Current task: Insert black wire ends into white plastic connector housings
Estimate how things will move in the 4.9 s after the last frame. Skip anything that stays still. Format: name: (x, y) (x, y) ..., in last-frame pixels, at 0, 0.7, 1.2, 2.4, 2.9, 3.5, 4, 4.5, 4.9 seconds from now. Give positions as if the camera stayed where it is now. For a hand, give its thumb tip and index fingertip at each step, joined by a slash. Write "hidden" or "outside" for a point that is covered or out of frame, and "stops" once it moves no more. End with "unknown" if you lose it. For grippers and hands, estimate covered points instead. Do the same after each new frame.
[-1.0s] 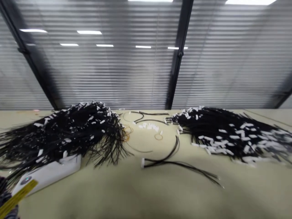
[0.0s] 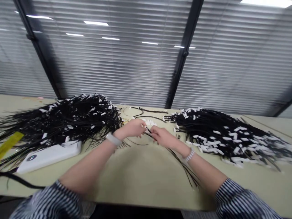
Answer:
black wire harness with white connector: (165, 146) (162, 158) (165, 154) (162, 160) (165, 157) (161, 157) (158, 160) (156, 161) (154, 162)
left hand: (147, 130)/(146, 133) (146, 144)/(145, 145) (144, 143)/(144, 145) (145, 144)/(142, 150) (144, 140)/(142, 146) (146, 148)/(145, 151) (145, 148)/(144, 150) (146, 150)/(145, 152) (145, 151)/(144, 153)
right hand: (151, 135)/(152, 135) (162, 116)/(162, 116) (165, 116)/(159, 115) (139, 114)/(140, 114) (141, 103)/(142, 103) (145, 140)/(148, 140) (150, 143)/(147, 145) (148, 141)/(146, 140) (146, 144)/(143, 143)

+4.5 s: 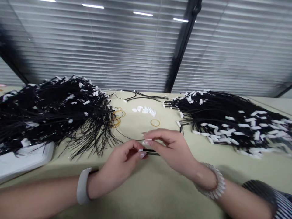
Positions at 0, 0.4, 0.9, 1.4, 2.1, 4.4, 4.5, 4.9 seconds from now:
black wire harness with white connector: (156, 153) (154, 154) (160, 155) (161, 158) (173, 159) (162, 161) stops
small white connector housing: (147, 141) (142, 147) (140, 145) (139, 145) (139, 141) stops
left hand: (145, 153)/(145, 154) (144, 153)/(143, 156) (141, 149)/(138, 156) (143, 149)/(139, 154) (144, 147)/(139, 153) (140, 147)/(138, 153) stops
right hand: (148, 141)/(144, 140) (145, 146)/(140, 145) (147, 147)/(147, 148) (151, 147)/(156, 156) (191, 106)/(191, 99) unknown

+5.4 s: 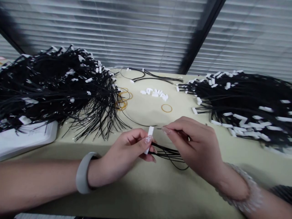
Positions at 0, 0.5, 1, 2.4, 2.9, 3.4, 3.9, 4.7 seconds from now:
black wire harness with white connector: (174, 156) (175, 157) (174, 160) (184, 155) (179, 156) (181, 152) (186, 155) (174, 159)
small white connector housing: (151, 131) (151, 132) (152, 137) (148, 131) (149, 132) (148, 130) (149, 132) (154, 140)
left hand: (154, 138)/(153, 145) (154, 139)/(152, 146) (158, 147)/(153, 157) (156, 140)/(151, 144) (156, 143)/(149, 148) (155, 138)/(149, 145) (155, 140)/(150, 148) (158, 148)/(151, 159)
right hand: (167, 131)/(165, 133) (168, 132)/(165, 133) (169, 138)/(164, 141) (193, 152)/(210, 162) (166, 146)/(180, 157) (189, 134)/(195, 144) outside (167, 134)/(169, 145)

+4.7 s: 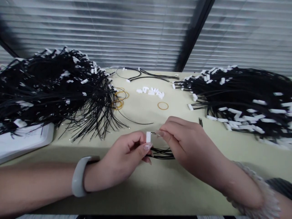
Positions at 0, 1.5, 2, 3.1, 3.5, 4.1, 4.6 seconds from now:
black wire harness with white connector: (168, 155) (167, 145) (165, 147) (176, 146) (177, 146) (173, 151) (168, 156)
small white connector housing: (148, 136) (138, 125) (138, 127) (139, 125) (140, 125) (144, 130) (146, 134)
left hand: (152, 145)/(146, 155) (147, 131)/(145, 137) (146, 134)/(147, 139) (147, 131)/(146, 136) (147, 132)/(146, 139) (149, 139)/(149, 146) (152, 142)/(150, 153)
right hand: (161, 131)/(164, 141) (172, 137)/(175, 144) (162, 140)/(155, 148) (212, 98)/(206, 89) (206, 102)/(204, 88) (166, 126)/(165, 132) (163, 131)/(160, 136)

